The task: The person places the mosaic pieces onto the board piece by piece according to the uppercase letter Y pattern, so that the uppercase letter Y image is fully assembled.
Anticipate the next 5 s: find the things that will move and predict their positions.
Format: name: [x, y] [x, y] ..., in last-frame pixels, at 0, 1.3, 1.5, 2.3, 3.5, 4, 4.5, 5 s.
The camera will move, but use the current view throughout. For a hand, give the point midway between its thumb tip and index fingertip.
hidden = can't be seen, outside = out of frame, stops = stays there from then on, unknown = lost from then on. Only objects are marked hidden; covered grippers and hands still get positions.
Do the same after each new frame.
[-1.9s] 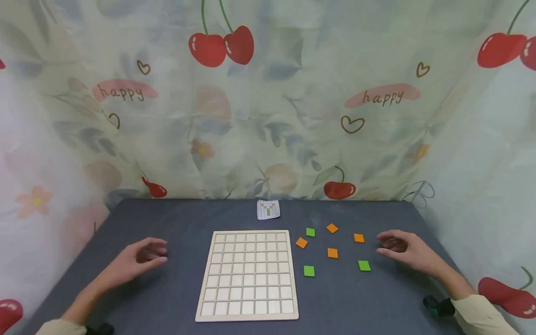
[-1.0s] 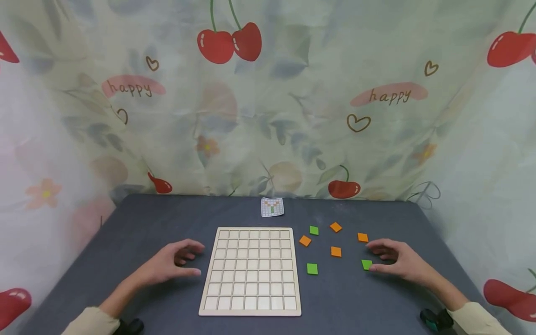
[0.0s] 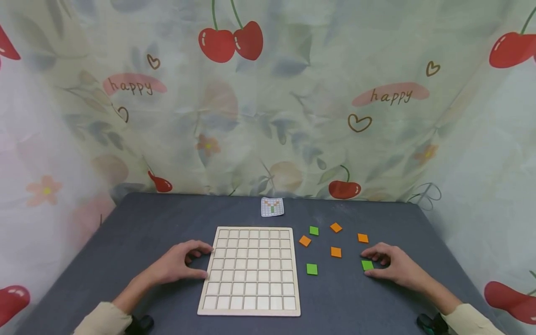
green square mosaic tile: [367, 265] [357, 255] [355, 255] [336, 260] [297, 281] [281, 287] [265, 293] [254, 294]
right hand: [360, 260] [352, 252] [349, 252] [333, 258] [295, 277] [280, 282] [263, 289] [253, 290]

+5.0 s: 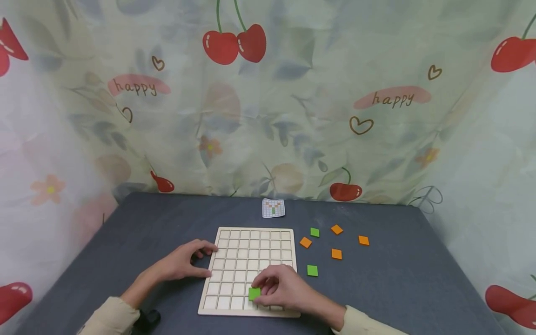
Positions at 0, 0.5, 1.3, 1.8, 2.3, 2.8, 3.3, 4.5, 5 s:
right hand: [253, 290] [250, 286] [249, 285] [248, 285] [249, 285] [256, 283] [280, 275] [315, 264] [312, 264]

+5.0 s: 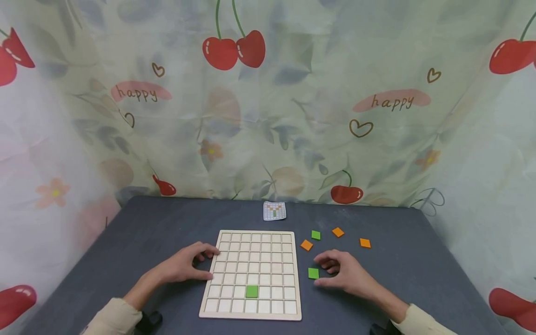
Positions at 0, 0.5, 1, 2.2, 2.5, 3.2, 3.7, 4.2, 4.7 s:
green square mosaic tile: [313, 274] [313, 274] [313, 274] [314, 266] [309, 265] [299, 266] [289, 269] [275, 271] [265, 272]
right hand: [313, 267] [311, 268] [309, 270] [310, 264] [306, 263] [295, 264] [287, 266] [273, 267] [263, 269]

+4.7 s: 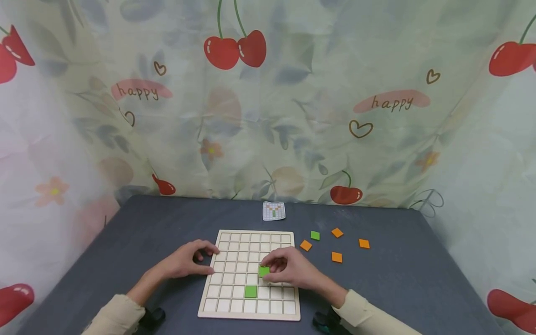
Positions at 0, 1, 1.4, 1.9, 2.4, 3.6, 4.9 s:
green square mosaic tile: [264, 272] [252, 277] stops
right hand: [262, 269] [251, 274] [250, 274] [249, 274] [249, 274] [270, 263] [316, 245]

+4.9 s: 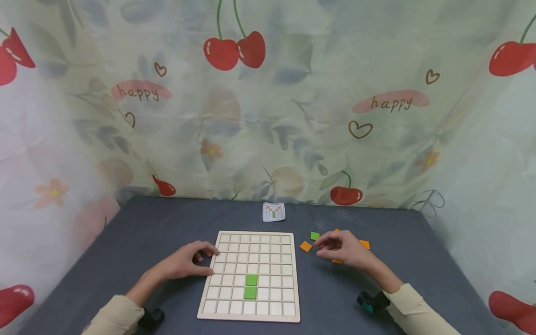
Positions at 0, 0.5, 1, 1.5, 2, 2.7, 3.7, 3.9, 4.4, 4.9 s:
right hand: [316, 246] [321, 237] [316, 232] [313, 232] [310, 232] [310, 234] [310, 232] [310, 231] [309, 232] [305, 238]

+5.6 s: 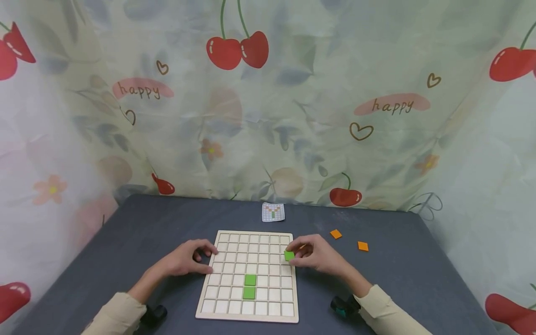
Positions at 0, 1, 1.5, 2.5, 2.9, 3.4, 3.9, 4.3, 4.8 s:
green square mosaic tile: [289, 256] [268, 264] [260, 265] [255, 265] [254, 265] [253, 267] stops
right hand: [288, 254] [267, 261] [258, 261] [254, 263] stops

